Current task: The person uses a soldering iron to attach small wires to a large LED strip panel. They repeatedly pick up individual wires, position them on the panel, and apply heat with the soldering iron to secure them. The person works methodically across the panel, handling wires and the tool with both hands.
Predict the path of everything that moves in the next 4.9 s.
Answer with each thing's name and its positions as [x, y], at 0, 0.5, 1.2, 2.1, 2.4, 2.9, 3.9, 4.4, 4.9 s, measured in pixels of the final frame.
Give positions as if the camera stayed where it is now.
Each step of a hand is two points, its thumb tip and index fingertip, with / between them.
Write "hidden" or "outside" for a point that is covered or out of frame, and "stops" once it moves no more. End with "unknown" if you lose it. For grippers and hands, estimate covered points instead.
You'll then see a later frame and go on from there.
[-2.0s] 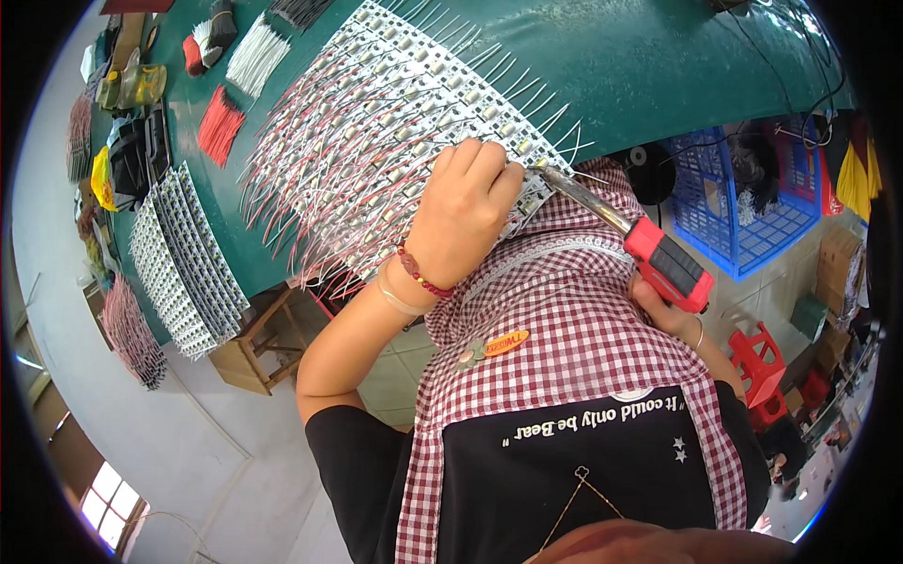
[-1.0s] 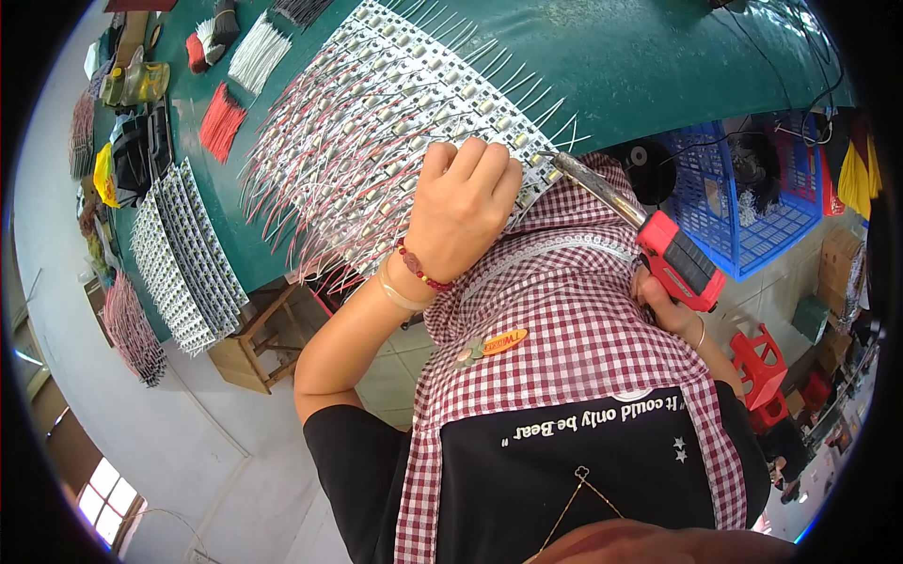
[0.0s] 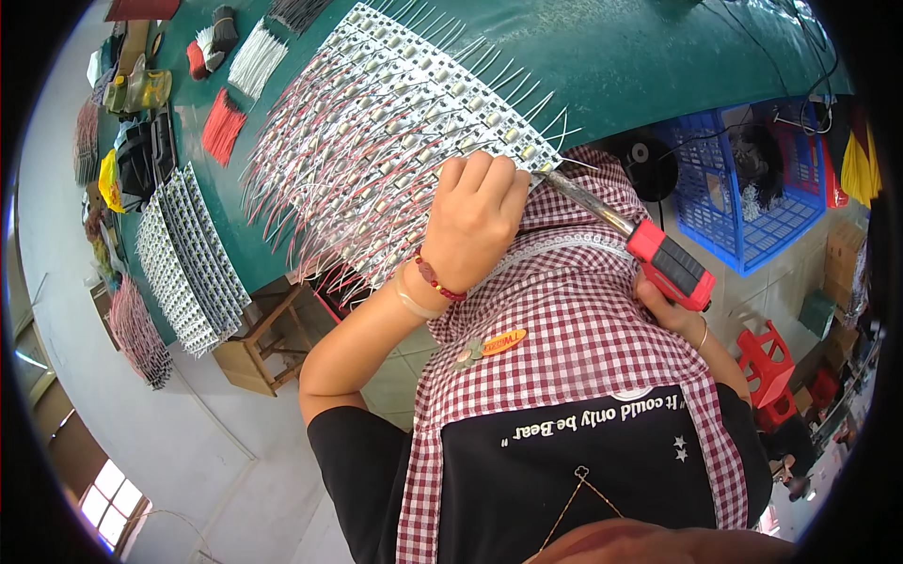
red soldering gun: [653, 250] [669, 241] [823, 311] hidden hidden hidden hidden hidden hidden
small bunch of white wires: hidden hidden hidden hidden hidden [105, 171] [115, 152] [106, 156] [106, 168]
left hand: [512, 197]/[516, 182] [512, 185]/[520, 168] [193, 220]/[182, 209] [142, 152]/[135, 141] [130, 161]/[121, 143] [103, 168]/[106, 156] [118, 157]/[115, 154] [104, 156]/[112, 141] [103, 174]/[108, 141]
right hand: [633, 292]/[636, 280] [641, 283]/[643, 275] [767, 384]/[729, 294] unknown

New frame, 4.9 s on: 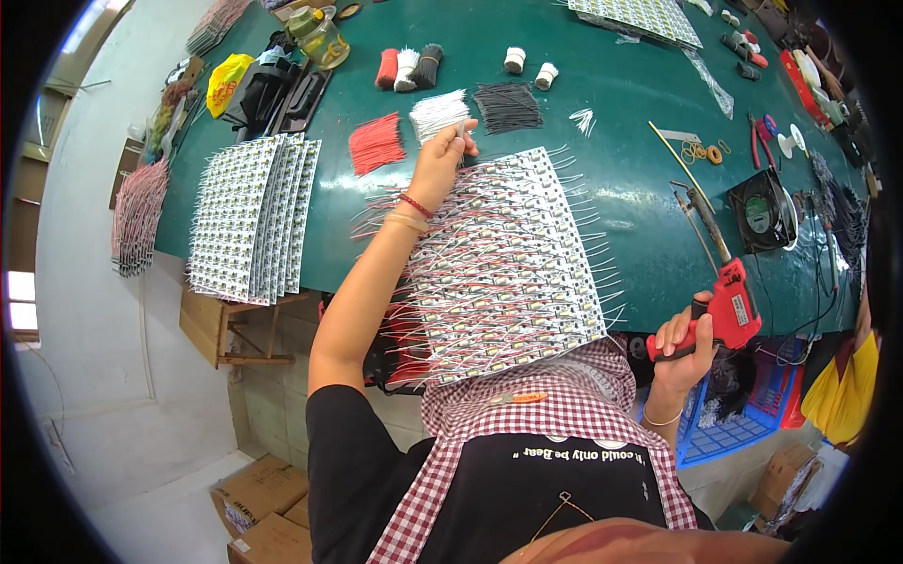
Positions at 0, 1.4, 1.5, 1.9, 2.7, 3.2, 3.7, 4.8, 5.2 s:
red soldering gun: [729, 290] [677, 222] [677, 224] [678, 228] [704, 215] [608, 105] [579, 97] stops
small bunch of white wires: [461, 135] [639, 251] [640, 253] [642, 254] [567, 195] [532, 94] [517, 80] stops
left hand: [463, 138]/[477, 125] [636, 253]/[632, 253] [634, 255]/[631, 255] [637, 256]/[633, 256] [561, 197]/[561, 194] [512, 101]/[527, 96] [501, 90]/[514, 82] stops
right hand: [712, 315]/[701, 291] [648, 258]/[655, 247] [648, 258]/[653, 252] [651, 261]/[656, 251] [683, 240]/[677, 220] [601, 122]/[599, 123] [569, 113]/[573, 114] stops

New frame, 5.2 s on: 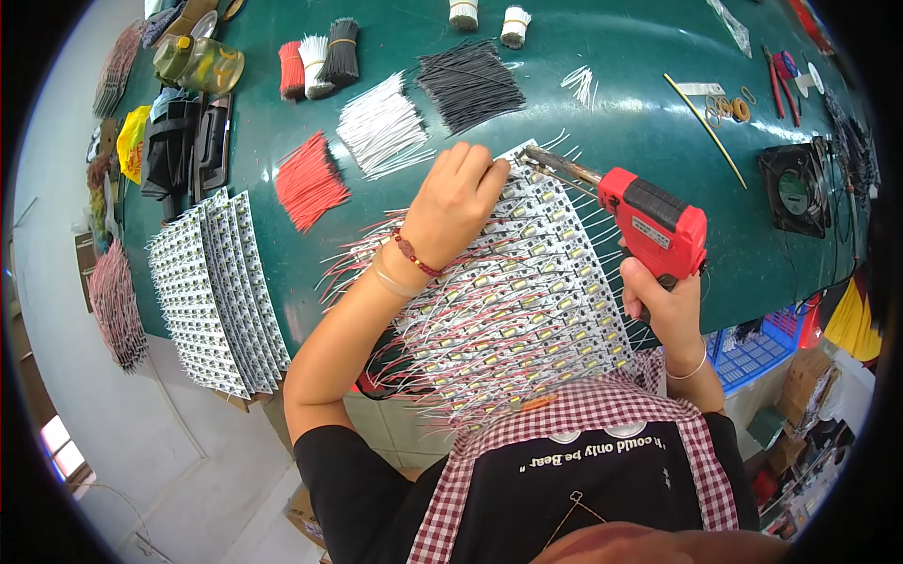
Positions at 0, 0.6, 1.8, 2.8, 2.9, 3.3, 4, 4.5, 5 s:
red soldering gun: [642, 214] [638, 215] [647, 212] [675, 214] [687, 220] [695, 229] [653, 232] [660, 235] [671, 240]
small bunch of white wires: [509, 157] [504, 156] [511, 152] [511, 157] [504, 163] [531, 177] stops
left hand: [483, 183]/[502, 165] [480, 184]/[498, 167] [489, 184]/[507, 161] [491, 184]/[508, 165] [484, 188]/[501, 168] [512, 200]/[537, 177] [511, 201]/[531, 178] stops
right hand: [622, 263]/[626, 252] [617, 266]/[622, 254] [630, 260]/[631, 244] [652, 265]/[650, 236] [662, 268]/[660, 240] [672, 275]/[668, 252] [639, 276]/[637, 265] [639, 283]/[644, 268] [651, 287]/[654, 275]

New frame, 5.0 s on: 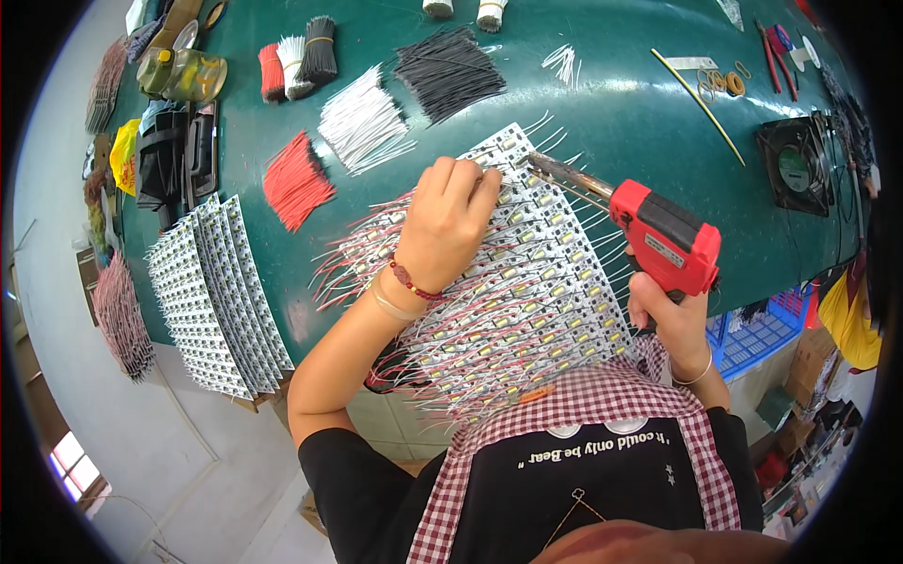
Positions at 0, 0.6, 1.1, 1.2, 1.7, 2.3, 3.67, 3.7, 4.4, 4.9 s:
red soldering gun: [653, 227] [654, 253] [642, 254] [642, 256] [669, 267] [649, 279] [660, 338] [659, 342] [662, 361] [684, 314]
small bunch of white wires: [490, 168] [517, 191] [512, 191] [513, 191] [521, 198] [513, 220] [604, 381] [602, 385] [614, 393] [531, 266]
left hand: [480, 198]/[496, 173] [500, 219]/[519, 195] [496, 221]/[515, 197] [498, 221]/[517, 197] [505, 228]/[521, 206] [502, 242]/[525, 223] [599, 383]/[599, 380] [598, 390]/[597, 385] [600, 392]/[604, 391] [518, 289]/[538, 274]
right hand: [632, 279]/[635, 266] [635, 299]/[635, 282] [625, 299]/[626, 278] [624, 301]/[624, 275] [642, 313]/[644, 308] [629, 323]/[630, 299] [608, 388]/[623, 363] [607, 391]/[622, 365] [620, 398]/[625, 393] [664, 352]/[663, 339]

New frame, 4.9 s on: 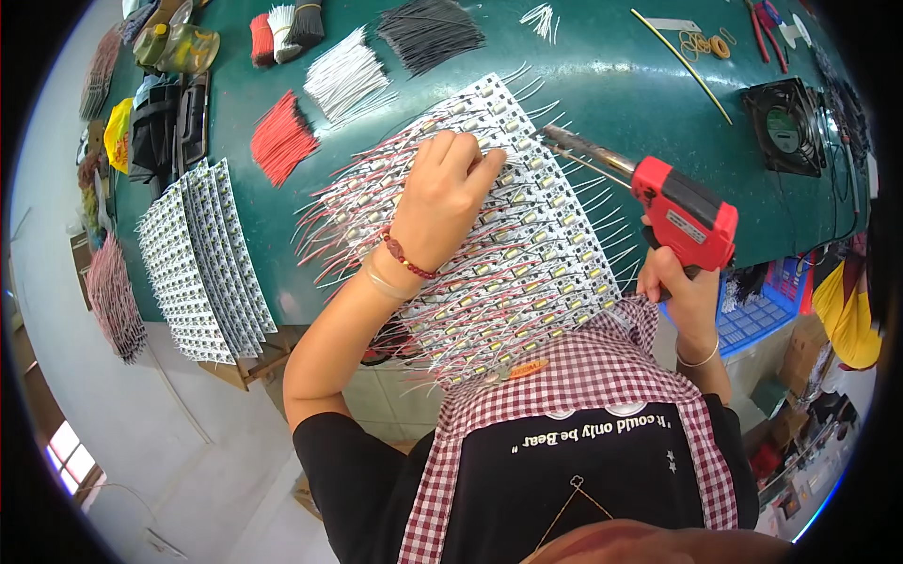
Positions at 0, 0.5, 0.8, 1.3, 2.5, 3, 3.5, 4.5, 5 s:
red soldering gun: [672, 204] [633, 192] [631, 199] [650, 211] [657, 245] [661, 242] [652, 256] [668, 247] [649, 253]
small bunch of white wires: [491, 149] [482, 134] [480, 135] [482, 139] [515, 168] [510, 166] [531, 181] [538, 165] [541, 176]
left hand: [479, 177]/[498, 156] [466, 158]/[488, 139] [464, 157]/[485, 141] [466, 165]/[480, 146] [498, 192]/[516, 176] [493, 189]/[512, 173] [517, 203]/[530, 187] [523, 183]/[538, 168] [528, 200]/[538, 184]
right hand: [654, 249]/[651, 239] [615, 234]/[618, 221] [611, 242]/[615, 232] [624, 254]/[623, 224] [632, 284]/[630, 282] [639, 281]/[635, 268] [634, 294]/[631, 284] [646, 280]/[644, 251] [627, 292]/[626, 284]

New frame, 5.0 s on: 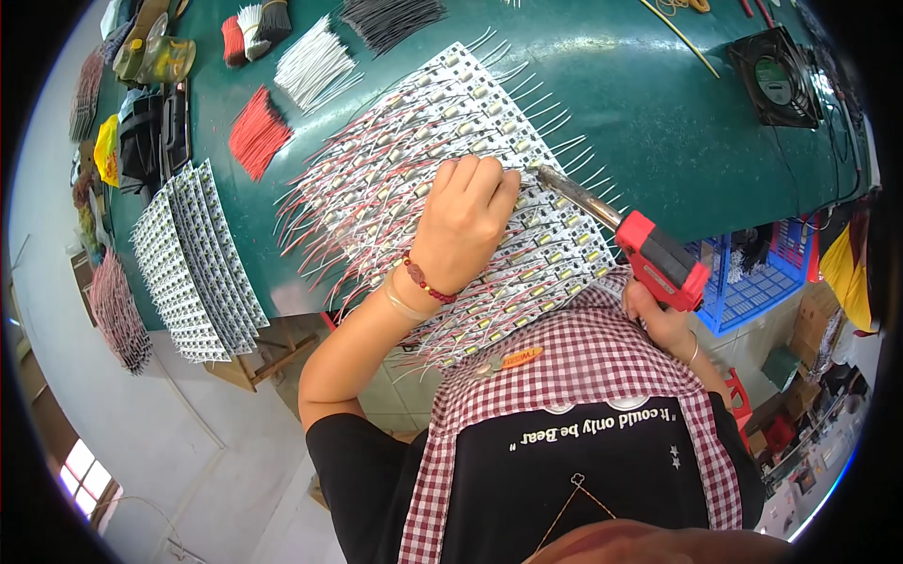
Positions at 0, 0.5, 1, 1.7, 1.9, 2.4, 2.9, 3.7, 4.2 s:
left hand: [500, 199]/[511, 179] [497, 199]/[509, 181] [504, 200]/[520, 179] [504, 194]/[517, 173] [505, 194]/[519, 172] [510, 193]/[522, 170] [506, 185]/[517, 163] [517, 198]/[530, 176] [515, 195]/[525, 172]

